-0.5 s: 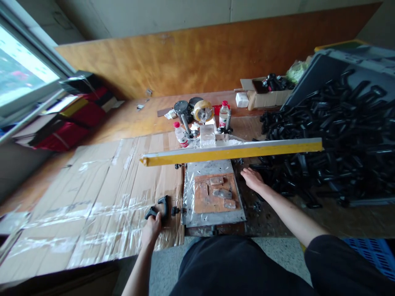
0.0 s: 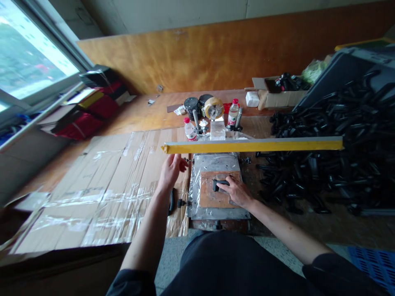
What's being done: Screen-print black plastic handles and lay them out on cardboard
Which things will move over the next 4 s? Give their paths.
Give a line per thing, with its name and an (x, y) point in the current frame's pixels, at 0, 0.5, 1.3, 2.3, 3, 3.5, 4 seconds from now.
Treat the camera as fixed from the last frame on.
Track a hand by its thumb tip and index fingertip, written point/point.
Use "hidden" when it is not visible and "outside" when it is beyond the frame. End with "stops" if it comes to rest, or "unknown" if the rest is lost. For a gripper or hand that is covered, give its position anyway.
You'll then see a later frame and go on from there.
aluminium screen-printing frame with yellow edge: (244, 144) (233, 187) (228, 184) (246, 145) (244, 146) (244, 146) (234, 186)
ink-covered squeegee: (218, 131) (218, 131) (221, 188) (218, 132) stops
black plastic handle: (221, 183) hidden hidden (221, 182) (191, 195) (160, 208) (160, 208)
left hand: (179, 154)/(186, 158) (194, 182)/(197, 178) (201, 190)/(199, 184) (184, 151)/(191, 149) unknown

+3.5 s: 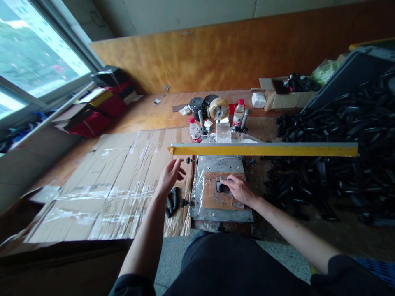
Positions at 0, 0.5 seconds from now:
aluminium screen-printing frame with yellow edge: (252, 148) (238, 188)
left hand: (180, 161)/(184, 164) (198, 181)/(203, 181)
right hand: (230, 185)/(221, 182) (261, 161)/(257, 163)

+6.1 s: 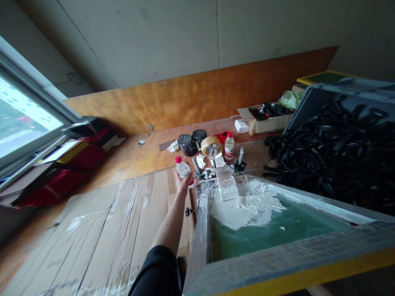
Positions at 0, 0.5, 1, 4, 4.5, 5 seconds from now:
aluminium screen-printing frame with yellow edge: (272, 226) (272, 226) (272, 226) (272, 226) (279, 222) (283, 289)
clear bottle with red cap: (184, 171) (191, 175) stops
black plastic handle: hidden hidden hidden (169, 262) (169, 274) outside
left hand: (191, 173)/(184, 170) (198, 180)/(191, 175) (183, 218)/(175, 212) (182, 260)/(169, 260) (181, 234)/(178, 225) (209, 262)/(213, 248)

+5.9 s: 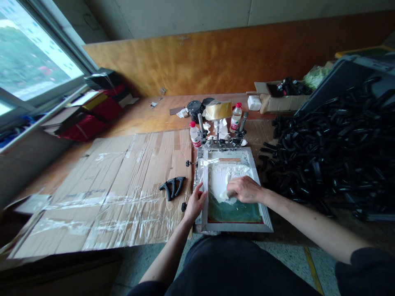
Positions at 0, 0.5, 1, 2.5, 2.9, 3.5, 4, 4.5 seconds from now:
aluminium screen-printing frame with yellow edge: (233, 187) (235, 190) (250, 150) (253, 148) (237, 190) (233, 187) (234, 189) (253, 145)
ink-covered squeegee: (230, 194) (224, 165) (224, 135) (224, 135) (224, 135) (227, 196) (226, 181) (223, 135)
black plastic handle: hidden hidden (227, 186) (160, 192) stops
left hand: (206, 191)/(203, 183) (204, 189)/(202, 180) (196, 159)/(202, 155) (190, 146)/(201, 146) (202, 189)/(203, 184) (205, 194)/(203, 186) (206, 192)/(202, 184) (188, 152)/(198, 150)
right hand: (233, 193)/(230, 196) (223, 170)/(219, 161) (234, 183)/(238, 182) (229, 191)/(219, 187) (261, 167)/(259, 164) (235, 194)/(230, 197) (226, 184)/(223, 181) unknown

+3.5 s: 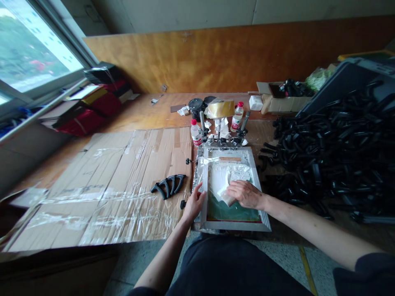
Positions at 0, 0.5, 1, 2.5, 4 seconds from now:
aluminium screen-printing frame with yellow edge: (232, 187) (233, 188) (254, 145) (261, 149) (261, 149)
ink-covered squeegee: (227, 195) (226, 180) (225, 135) stops
black plastic handle: (181, 182) (181, 182) (181, 182) (181, 182) (174, 176)
black plastic handle: (174, 184) (174, 184) (174, 184) (174, 184) (162, 178)
black plastic handle: (167, 186) (167, 186) (167, 186) (167, 186) (157, 180)
black plastic handle: (159, 190) (159, 190) (159, 190) (159, 190) (153, 183)
black plastic handle: hidden hidden (231, 187) (153, 194) (146, 188)
left hand: (205, 192)/(202, 184) (206, 190)/(202, 183) (190, 149)/(200, 148) (159, 192)/(157, 200) (166, 192)/(161, 187)
right hand: (235, 193)/(230, 196) (226, 183)/(223, 180) unknown

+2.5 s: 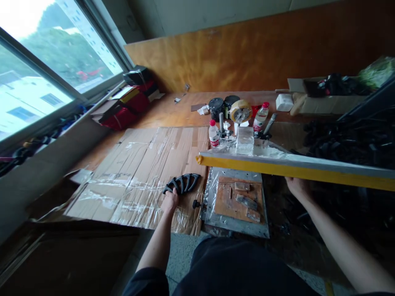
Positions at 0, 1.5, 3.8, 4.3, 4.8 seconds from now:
aluminium screen-printing frame with yellow edge: (290, 163) (290, 163) (290, 163) (290, 163) (245, 155)
black plastic handle: (196, 181) (192, 176) (179, 130) stops
black plastic handle: (189, 182) (177, 176) (175, 131) stops
black plastic handle: (182, 183) (174, 177) (170, 131) stops
black plastic handle: (176, 185) (169, 179) (166, 132) stops
black plastic handle: (169, 189) (164, 183) (162, 133) stops
left hand: (175, 188)/(172, 195) (180, 189)/(177, 183) unknown
right hand: (285, 172)/(284, 165) (190, 188)/(193, 182) (315, 233)/(345, 222) (286, 194)/(302, 185) (308, 180)/(307, 172)

